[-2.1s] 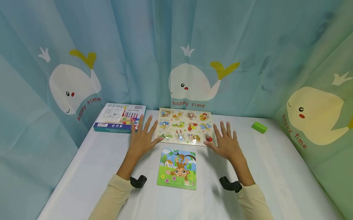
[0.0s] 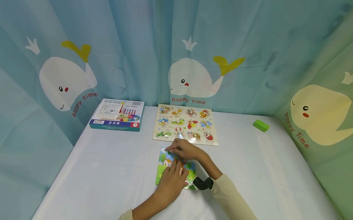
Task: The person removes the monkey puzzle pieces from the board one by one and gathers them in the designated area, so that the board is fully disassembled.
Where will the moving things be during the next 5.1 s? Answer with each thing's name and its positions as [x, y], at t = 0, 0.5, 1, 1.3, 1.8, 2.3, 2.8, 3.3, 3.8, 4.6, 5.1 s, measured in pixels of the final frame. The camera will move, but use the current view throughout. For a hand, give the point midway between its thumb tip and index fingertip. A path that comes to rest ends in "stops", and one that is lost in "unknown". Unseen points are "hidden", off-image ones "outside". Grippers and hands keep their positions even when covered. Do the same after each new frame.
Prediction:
jigsaw piece with cloud and tree: [166, 155] [166, 155] [166, 154] [166, 154] [167, 154] [167, 154] [167, 152] [174, 148] [195, 145] [212, 157] [210, 158]
right hand: [175, 151] [173, 150] [171, 150] [171, 150] [171, 150] [174, 152] [175, 148] [182, 142] [204, 143] [222, 154] [219, 155]

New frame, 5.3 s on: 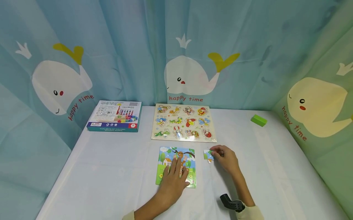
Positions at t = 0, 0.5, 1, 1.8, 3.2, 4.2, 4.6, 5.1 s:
right hand: [219, 152] [219, 153] [219, 153] [219, 151] [180, 152] stops

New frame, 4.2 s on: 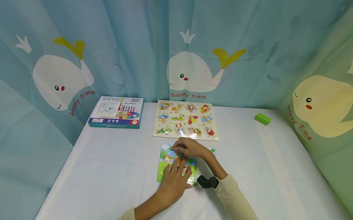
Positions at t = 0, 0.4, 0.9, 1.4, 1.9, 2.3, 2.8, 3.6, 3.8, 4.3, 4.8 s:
jigsaw piece with monkey tail: [178, 153] [177, 152] [177, 151] [178, 150] [176, 151] [177, 151] [177, 151] [199, 143] [210, 146] [228, 154] [229, 156]
right hand: [181, 150] [179, 150] [180, 151] [181, 149] [183, 148] [186, 149] [187, 147] [210, 139] [221, 142] [238, 150] [239, 152]

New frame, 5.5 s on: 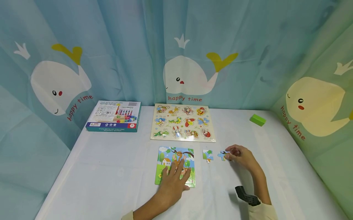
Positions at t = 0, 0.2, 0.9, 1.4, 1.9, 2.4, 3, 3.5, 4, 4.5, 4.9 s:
right hand: [233, 154] [232, 156] [231, 156] [231, 157] [231, 156] [221, 147] [189, 153] stops

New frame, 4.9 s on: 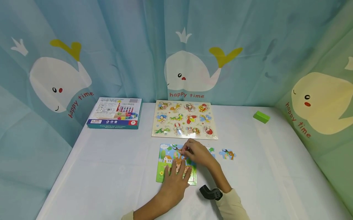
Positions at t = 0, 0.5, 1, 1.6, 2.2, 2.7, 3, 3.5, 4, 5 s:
jigsaw piece with branch and sky: [189, 153] [189, 153] [189, 153] [188, 152] [188, 152] [188, 152] [187, 152] [188, 153] [209, 143] [244, 156]
right hand: [189, 153] [189, 154] [189, 154] [188, 155] [188, 156] [191, 150] [191, 150] [195, 149] [217, 138] [255, 152]

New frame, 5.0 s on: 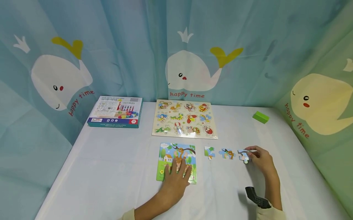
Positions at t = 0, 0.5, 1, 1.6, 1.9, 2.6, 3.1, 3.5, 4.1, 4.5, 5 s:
right hand: [254, 152] [255, 152] [254, 153] [253, 154] [253, 154] [254, 145] [214, 139] [185, 145] [177, 153] stops

